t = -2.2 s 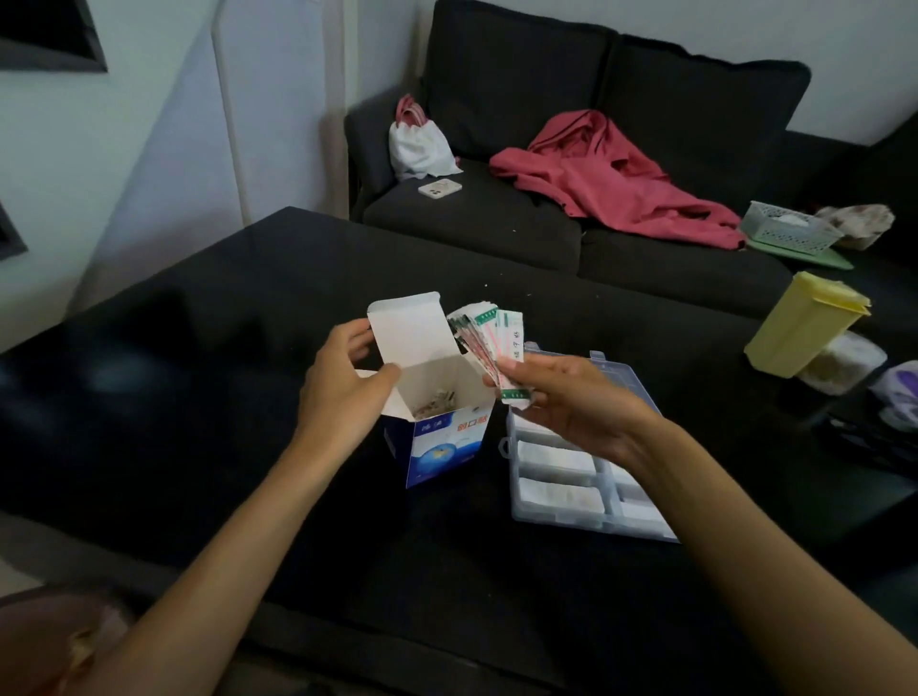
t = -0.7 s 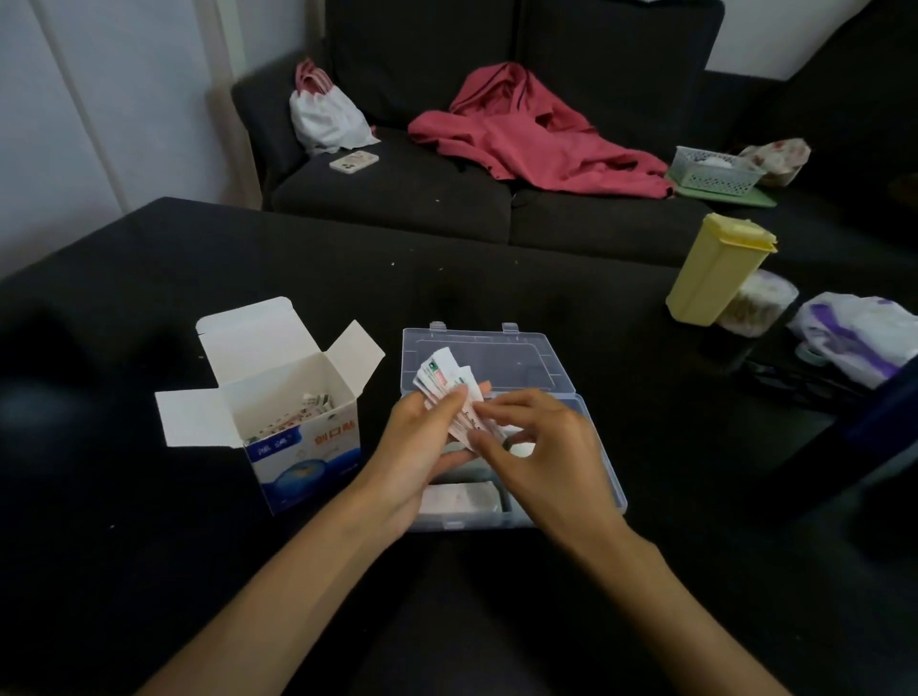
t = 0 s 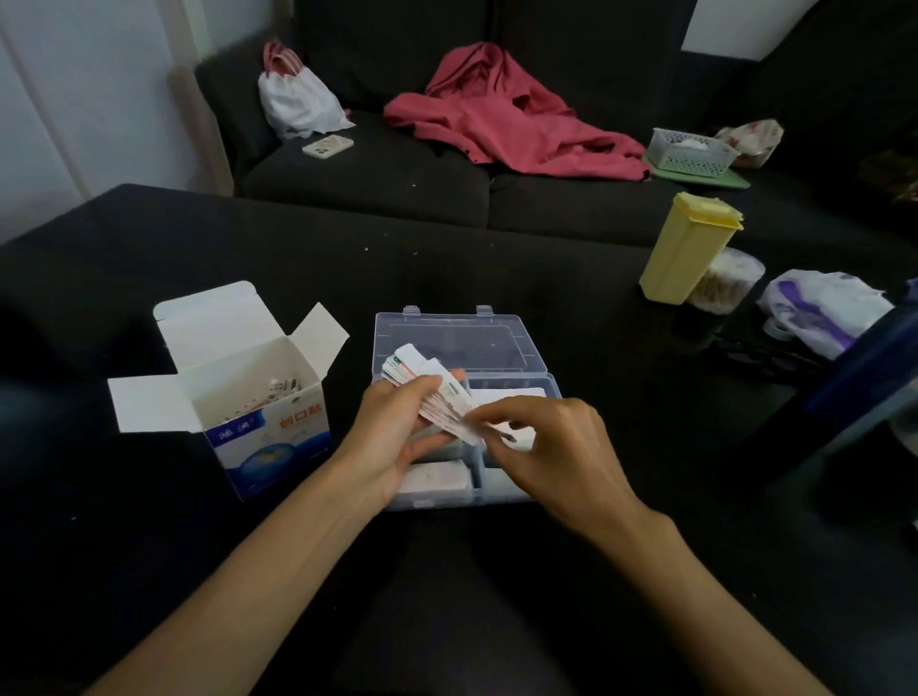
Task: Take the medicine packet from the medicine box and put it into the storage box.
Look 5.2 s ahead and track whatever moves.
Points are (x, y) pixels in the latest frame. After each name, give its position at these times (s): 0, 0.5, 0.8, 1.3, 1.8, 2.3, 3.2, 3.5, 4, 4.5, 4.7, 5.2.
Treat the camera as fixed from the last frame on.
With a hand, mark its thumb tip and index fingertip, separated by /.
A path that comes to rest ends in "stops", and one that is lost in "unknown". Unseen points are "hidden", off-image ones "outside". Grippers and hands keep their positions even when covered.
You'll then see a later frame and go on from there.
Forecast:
bunch of white bandage packets: (435, 392) (440, 387) (446, 395) (422, 385) (421, 395) (433, 407) (465, 424) (460, 431) (466, 426) (463, 429) (457, 423) (450, 411)
white bandage packet: hidden (483, 386) (487, 395) (538, 431) (515, 469) (511, 476) hidden hidden hidden hidden hidden hidden
pair of white bandage packets: hidden hidden hidden hidden hidden hidden (513, 420) (502, 423) (513, 413) (502, 411) (532, 393) (513, 414)
left hand: (442, 377)/(455, 365) (463, 376)/(457, 356) (459, 376)/(461, 355) (428, 366)/(434, 344) (430, 376)/(432, 357) (448, 392)/(451, 377) (486, 419)/(492, 397) (493, 423)/(492, 399) (493, 413)/(498, 399) (489, 413)/(485, 400) (480, 408)/(472, 389) (484, 392)/(468, 376)
right hand: (477, 433)/(463, 410) (485, 384)/(485, 381) (491, 406)/(490, 392) (555, 435)/(541, 417) (532, 458)/(515, 450) (520, 449)/(515, 442) (505, 399)/(499, 390) (497, 398)/(497, 389) (500, 399)/(500, 391) (499, 396)/(496, 382) (527, 380)/(512, 376) (499, 397)/(493, 384)

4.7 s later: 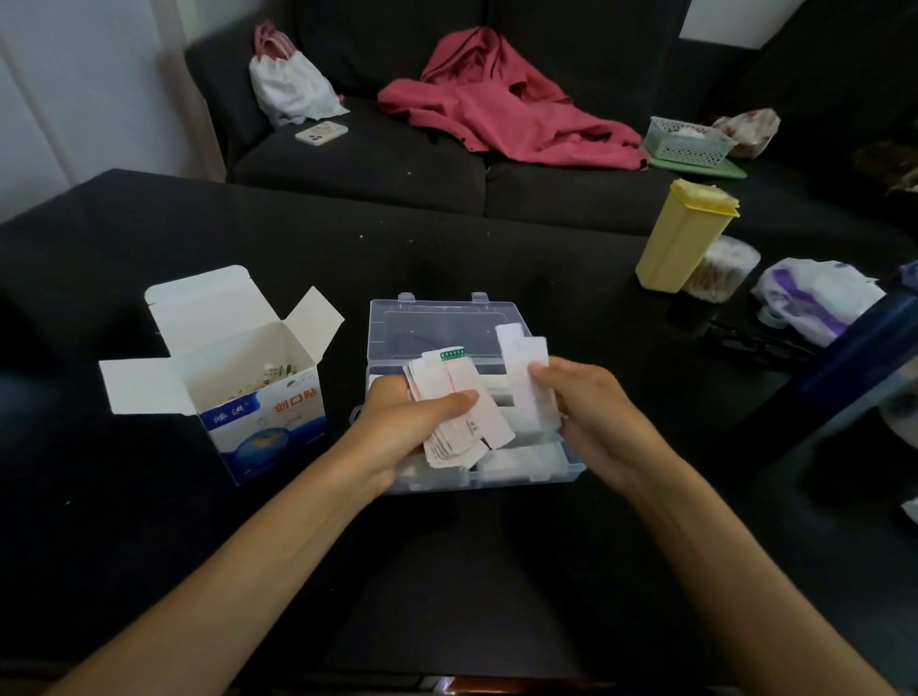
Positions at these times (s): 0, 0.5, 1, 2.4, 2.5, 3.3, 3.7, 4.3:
bunch of white bandage packets: (453, 408) (446, 395) (409, 382) (427, 388) (427, 389) (470, 417) (471, 415) (452, 388)
pair of white bandage packets: (528, 377) (509, 398) (512, 455) (519, 460) (519, 460) hidden hidden hidden
left hand: (476, 392)/(469, 373) (480, 376)/(465, 360) (437, 358)/(429, 355) (443, 376)/(443, 365) (440, 375)/(441, 365) (495, 411)/(488, 388) (483, 401)/(488, 382) (466, 352)/(478, 347)
right hand: (523, 365)/(508, 361) (495, 381)/(489, 369) (523, 438)/(497, 428) (543, 440)/(539, 439) (546, 442)/(532, 437) (483, 391)/(487, 388) (491, 388)/(489, 383) (514, 354)/(517, 339)

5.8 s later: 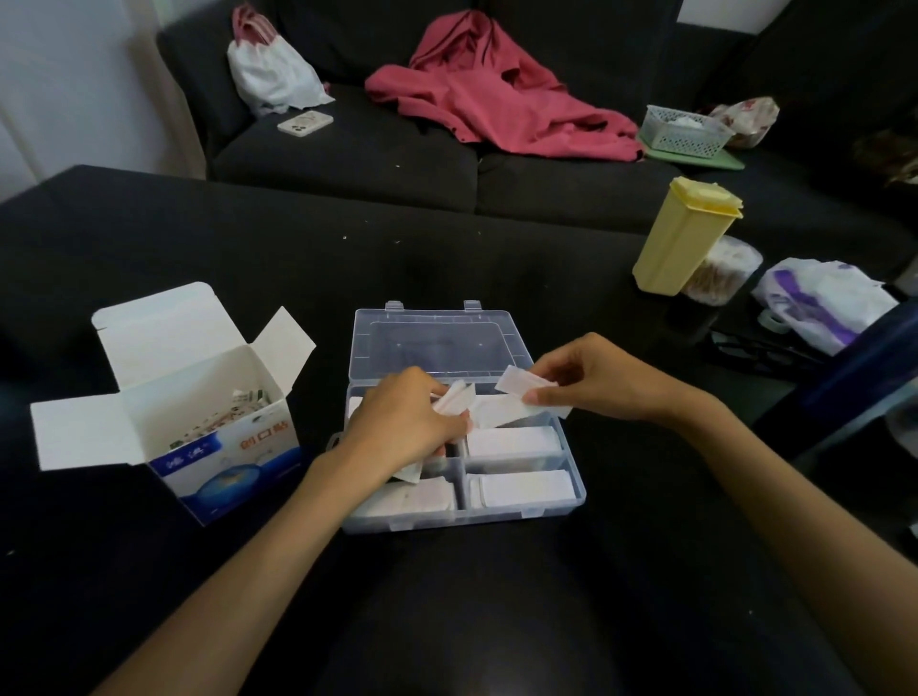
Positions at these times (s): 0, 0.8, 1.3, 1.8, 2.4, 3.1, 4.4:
bunch of white bandage packets: (448, 406) (457, 411) (457, 411) (458, 412) (447, 383) (484, 370) (435, 365)
small stack of white bandage packets: (525, 395) (514, 423) (500, 444) stops
left hand: (475, 417)/(462, 414) (475, 429)/(461, 422) (476, 421)/(458, 432) (482, 420)/(464, 425) (415, 325)/(453, 316) (489, 361)/(495, 351) (453, 348)/(435, 330)
right hand: (527, 391)/(514, 386) (514, 419)/(513, 413) (506, 436)/(504, 429) (518, 438)/(521, 437) (448, 375)/(451, 364) (495, 359)/(496, 357) (496, 369)/(486, 356)

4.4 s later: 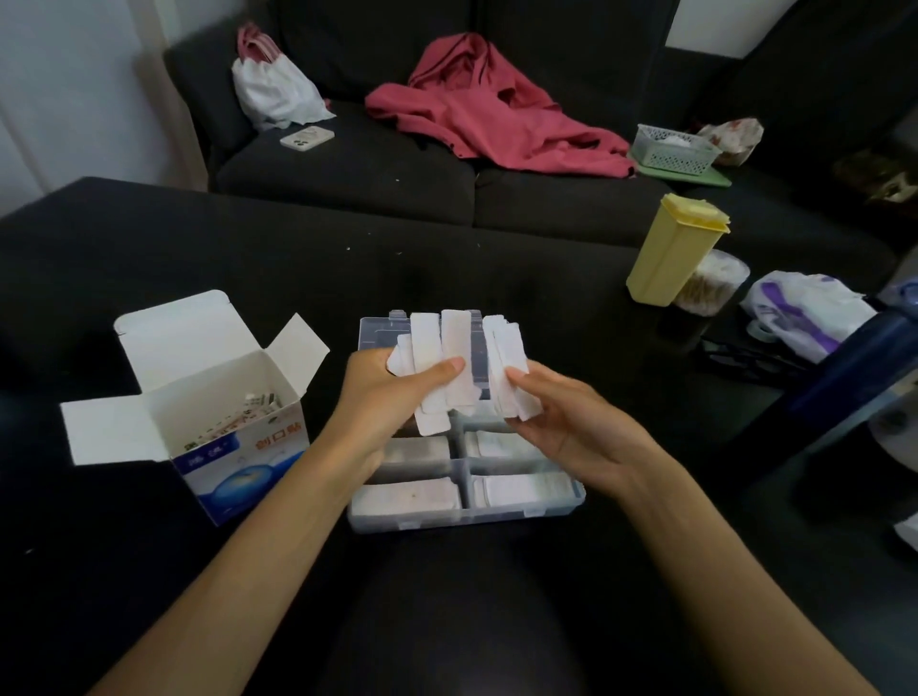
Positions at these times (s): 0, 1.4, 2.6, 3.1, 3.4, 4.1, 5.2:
bunch of white bandage packets: (442, 369) (479, 411) (508, 426) (496, 409) (499, 390) (523, 415) (527, 484)
left hand: (459, 353)/(442, 335) (516, 407)/(496, 398) (500, 422)/(499, 417) (506, 421)/(501, 400) (500, 393)/(500, 380) (503, 397)/(499, 380) (531, 476)/(516, 442)
right hand: (500, 373)/(490, 361) (490, 381)/(486, 394) (517, 422)/(526, 362) (499, 385)/(526, 338) (509, 371)/(502, 368) (519, 401)/(504, 375) (544, 456)/(533, 448)

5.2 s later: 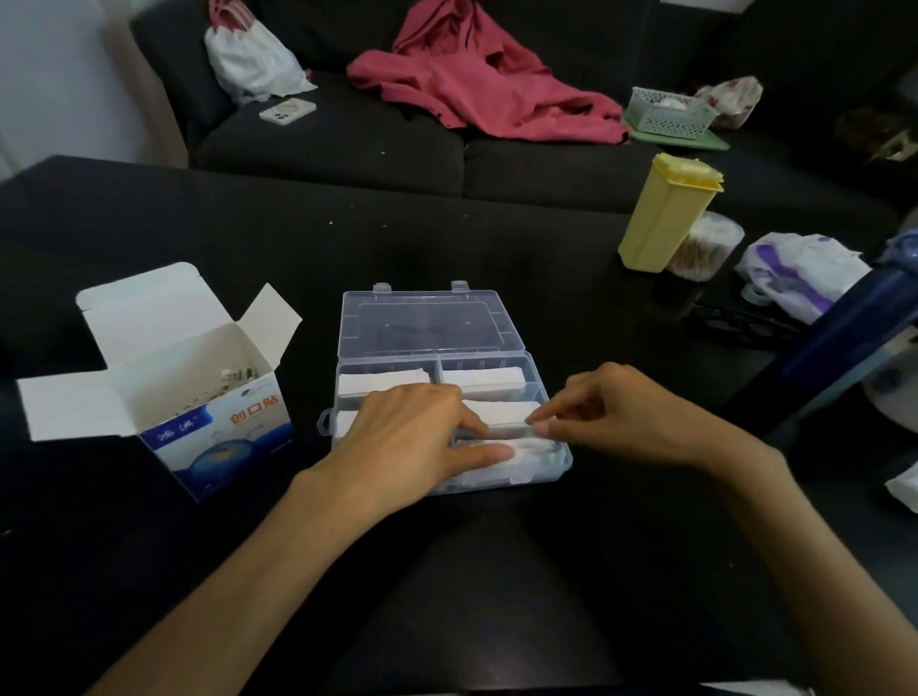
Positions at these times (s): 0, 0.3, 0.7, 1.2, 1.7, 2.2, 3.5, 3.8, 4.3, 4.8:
bunch of white bandage packets: (514, 452) (506, 459) (501, 468) (510, 461) (513, 447) stops
left hand: (515, 443)/(502, 411) (493, 441)/(497, 412) (488, 445)/(477, 432) (500, 464)/(480, 456) (507, 461)/(478, 436) (508, 431)/(492, 416) (459, 383)/(462, 380) (466, 389)/(464, 395) (468, 391)/(467, 380) (470, 387)/(460, 377)
right hand: (529, 423)/(519, 417) (529, 441)/(515, 430) (503, 443)/(495, 435) (544, 421)/(541, 422) (549, 416)/(558, 412) (540, 396)/(542, 388) (514, 386)/(541, 374) (511, 384)/(542, 378) (523, 364)/(539, 370) (543, 385)/(540, 387)

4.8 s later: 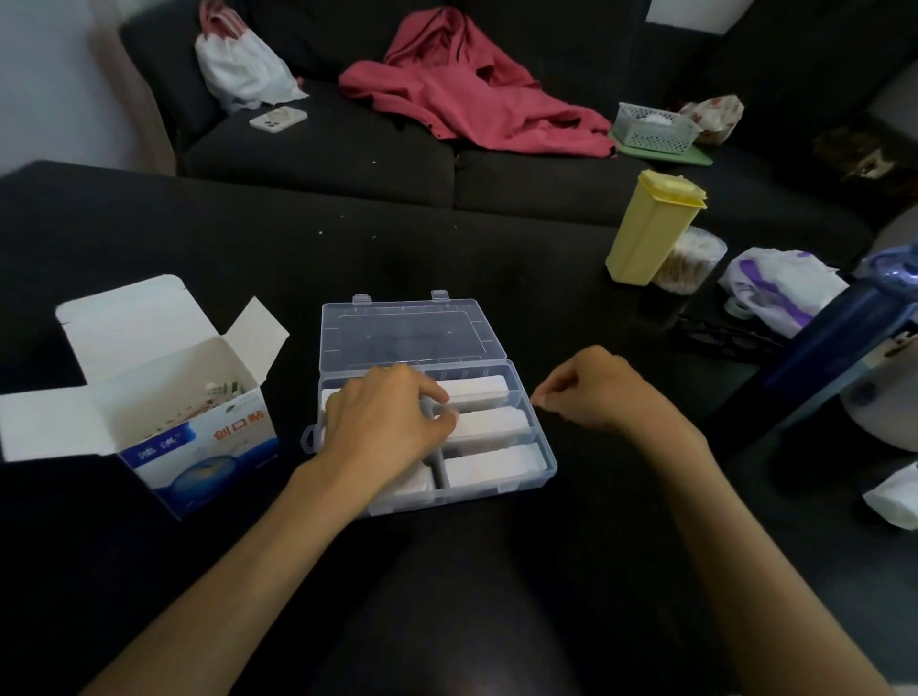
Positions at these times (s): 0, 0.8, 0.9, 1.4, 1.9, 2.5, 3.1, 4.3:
left hand: (458, 401)/(448, 391) (448, 413)/(446, 402) (449, 412)/(448, 400) (452, 410)/(450, 407) (480, 443)/(479, 429) (472, 445)/(467, 446) (245, 329)/(247, 342) (142, 408)/(143, 348)
right hand: (531, 398)/(527, 401) (513, 405)/(527, 415) (512, 407)/(525, 414) (512, 411)/(526, 405) (535, 440)/(537, 434) (529, 442)/(545, 443) (416, 365)/(401, 362) (247, 484)/(229, 454)

